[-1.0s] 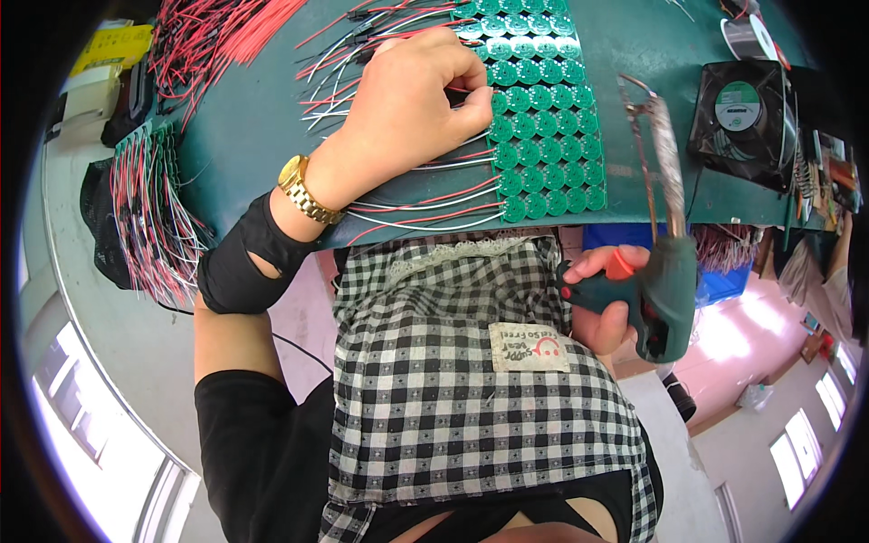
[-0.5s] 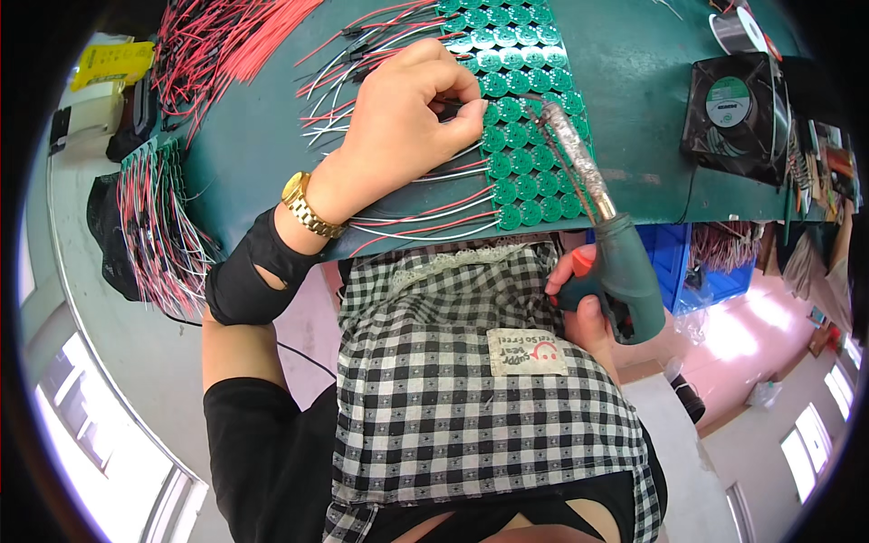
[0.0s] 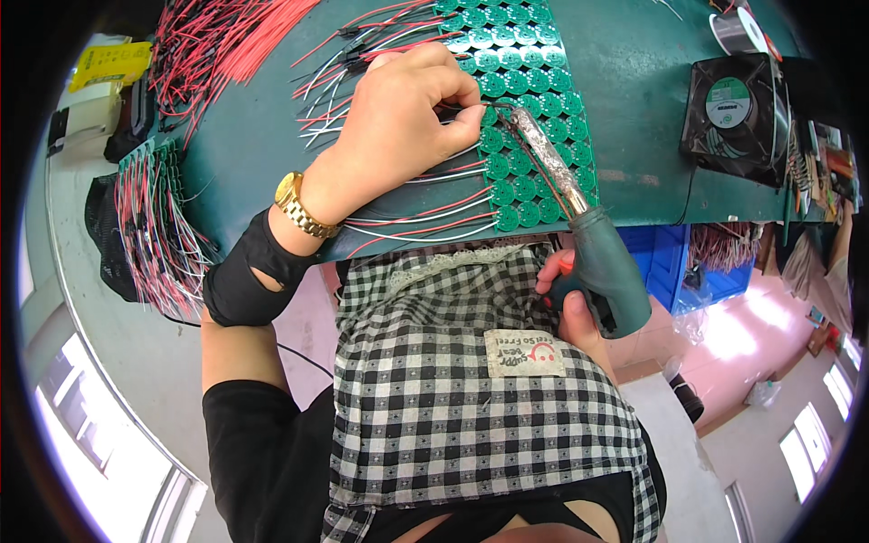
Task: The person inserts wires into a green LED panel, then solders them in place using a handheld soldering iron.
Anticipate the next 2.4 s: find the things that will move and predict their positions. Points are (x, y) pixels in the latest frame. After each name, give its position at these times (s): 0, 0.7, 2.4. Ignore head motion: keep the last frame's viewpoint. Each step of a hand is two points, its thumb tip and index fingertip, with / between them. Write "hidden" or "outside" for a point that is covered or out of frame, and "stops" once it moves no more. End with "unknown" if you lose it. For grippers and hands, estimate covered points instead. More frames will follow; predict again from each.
dark green soldering gun with red trigger: (592, 228) (616, 228) (608, 230)
left hand: (468, 107)/(462, 102) (473, 104)/(465, 100) (465, 131)/(468, 117)
right hand: (565, 296)/(556, 263) (588, 308)/(585, 240) (582, 302)/(577, 240)

